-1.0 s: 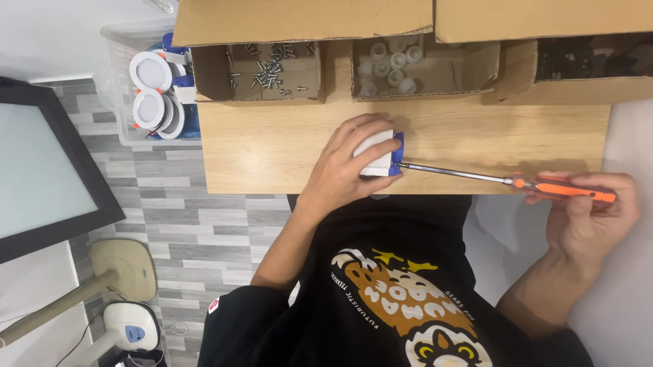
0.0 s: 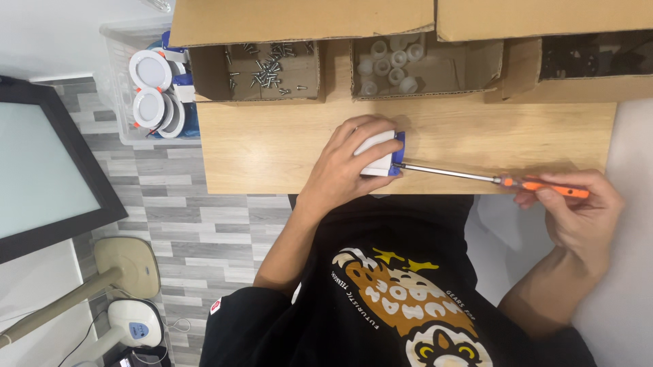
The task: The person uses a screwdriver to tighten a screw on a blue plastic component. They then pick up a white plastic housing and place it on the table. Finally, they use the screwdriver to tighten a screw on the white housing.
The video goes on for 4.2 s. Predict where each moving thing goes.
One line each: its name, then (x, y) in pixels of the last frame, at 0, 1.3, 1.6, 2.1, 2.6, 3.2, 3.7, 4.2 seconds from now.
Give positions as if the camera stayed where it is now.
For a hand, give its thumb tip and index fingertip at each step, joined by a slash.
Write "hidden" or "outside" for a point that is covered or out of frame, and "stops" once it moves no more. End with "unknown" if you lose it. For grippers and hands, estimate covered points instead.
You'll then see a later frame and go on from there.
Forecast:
orange-handled screwdriver: (502, 180) (498, 183) (499, 180) (493, 185) (486, 194) (487, 198) (493, 199) (494, 197)
white plastic housing with blue cap: (381, 154) (381, 154) (380, 157) (376, 164) (370, 169) (371, 177) (380, 178) (380, 178)
left hand: (404, 168)/(398, 145) (407, 169)/(399, 146) (406, 173)/(400, 146) (402, 179)/(397, 153) (395, 186)/(391, 159) (388, 187)/(392, 164) stops
right hand: (541, 191)/(548, 178) (538, 187)/(534, 181) (542, 194)/(551, 175) (524, 204)/(540, 195) (520, 208)/(523, 203) (529, 205)/(520, 204) (527, 213)/(536, 197) (527, 215)/(545, 207)

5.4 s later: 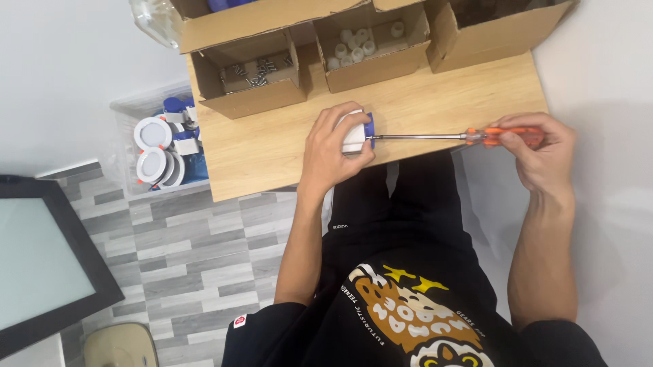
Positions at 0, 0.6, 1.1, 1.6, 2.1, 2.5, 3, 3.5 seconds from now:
orange-handled screwdriver: (464, 137) (465, 129) (470, 131) (484, 130) (471, 114) (477, 120) (475, 127) (466, 129)
white plastic housing with blue cap: (356, 133) (357, 132) (353, 129) (341, 117) (348, 102) (353, 105) (343, 108) (345, 113)
left hand: (366, 140)/(367, 122) (368, 139)/(369, 120) (368, 133)/(365, 136) (312, 95)/(308, 94) (348, 120)/(327, 105) (376, 120)/(355, 100) (372, 130)/(348, 119) (373, 131)/(362, 118)
right hand: (499, 133)/(504, 127) (497, 135)/(509, 130) (504, 139)/(519, 136) (528, 132)/(540, 126) (514, 112)/(525, 97) (535, 90)/(533, 90) (534, 104)/(536, 105) (520, 108)/(525, 107)

